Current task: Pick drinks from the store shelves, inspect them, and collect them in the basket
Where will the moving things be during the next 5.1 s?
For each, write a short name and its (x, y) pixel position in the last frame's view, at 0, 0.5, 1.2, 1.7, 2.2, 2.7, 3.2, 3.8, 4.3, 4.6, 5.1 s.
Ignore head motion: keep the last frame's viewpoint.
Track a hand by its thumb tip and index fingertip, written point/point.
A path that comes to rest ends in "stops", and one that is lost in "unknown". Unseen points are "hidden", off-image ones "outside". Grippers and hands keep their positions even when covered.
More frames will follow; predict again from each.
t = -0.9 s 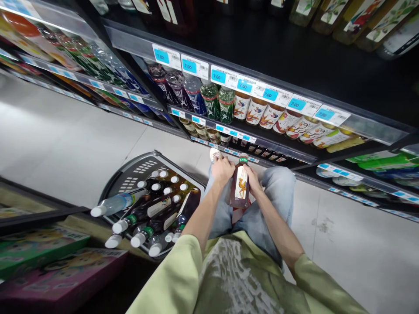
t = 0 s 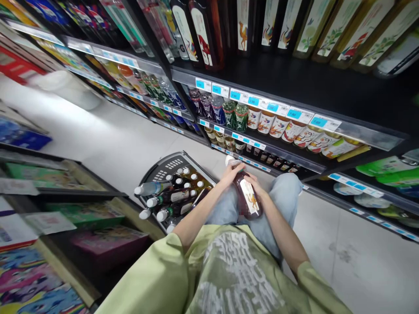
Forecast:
dark red tea bottle with camel label: (247, 194) (249, 205) (177, 183) (165, 193) (183, 198) (195, 199) (196, 195) (193, 186) stops
left hand: (244, 164)/(243, 166) (238, 176)/(232, 174) (194, 167)/(184, 168) (178, 180)/(171, 182) (192, 188)/(188, 188) (192, 208)/(193, 206) (192, 204)/(195, 200) (238, 176)/(235, 163) (243, 166)/(240, 162) (242, 165)/(240, 162) (238, 164)/(236, 160)
right hand: (243, 178)/(241, 176) (238, 190)/(232, 179) (244, 191)/(245, 187) (244, 192)/(245, 187) (246, 192)/(247, 188) (245, 191)/(246, 187) (244, 191)/(246, 188) (243, 190)/(244, 186) (242, 190)/(241, 186) (241, 190)/(241, 187) (243, 181)/(240, 179)

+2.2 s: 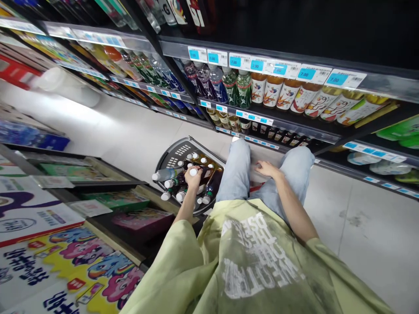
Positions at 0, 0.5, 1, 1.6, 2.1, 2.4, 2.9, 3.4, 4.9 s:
dark red tea bottle with camel label: (195, 177) (206, 178) (206, 175) (203, 168) stops
left hand: (202, 168)/(198, 169) (205, 187)/(205, 185) (204, 183)/(207, 180) (246, 153)/(240, 141) (250, 143)/(246, 140) (248, 142)/(245, 140) (244, 141)/(242, 138) (241, 140)/(239, 137) (241, 139)/(239, 137)
right hand: (254, 169)/(255, 165) (253, 168)/(254, 164) (253, 168)/(254, 164) (251, 167)/(252, 163) (250, 167)/(250, 164) (250, 167)/(250, 164) (251, 158)/(247, 156) (290, 146)/(290, 147) outside

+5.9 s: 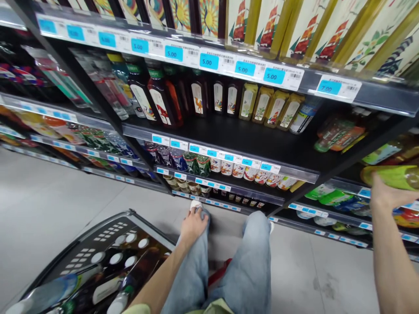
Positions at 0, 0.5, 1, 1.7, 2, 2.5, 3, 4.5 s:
tea bottle with yellow-green label: (368, 185) (347, 206) (223, 221) (215, 219) stops

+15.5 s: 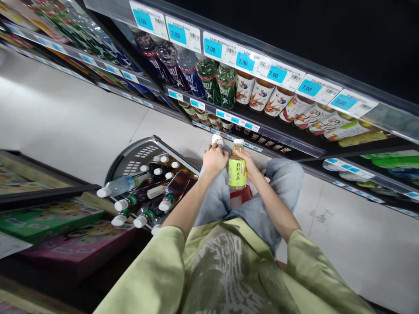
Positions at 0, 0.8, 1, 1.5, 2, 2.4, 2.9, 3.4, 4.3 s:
tea bottle with yellow-green label: (238, 167) (238, 167) (237, 167) (239, 165) (240, 168) (244, 176) (241, 196) (239, 192) (159, 171)
left hand: (225, 151)/(224, 151) (225, 151)/(224, 151) (224, 151)/(224, 151) (224, 151)/(224, 151) (225, 151)/(225, 152) (230, 154)/(232, 157) (232, 181)/(229, 176) (234, 182)/(229, 180) (144, 165)/(138, 164)
right hand: (234, 151)/(236, 153) (235, 150)/(237, 153) (235, 150)/(237, 153) (240, 145)/(234, 152) (240, 152)/(234, 152) (245, 160)/(237, 159) (233, 190)/(227, 184) (237, 184)/(232, 170) (253, 155)/(254, 153)

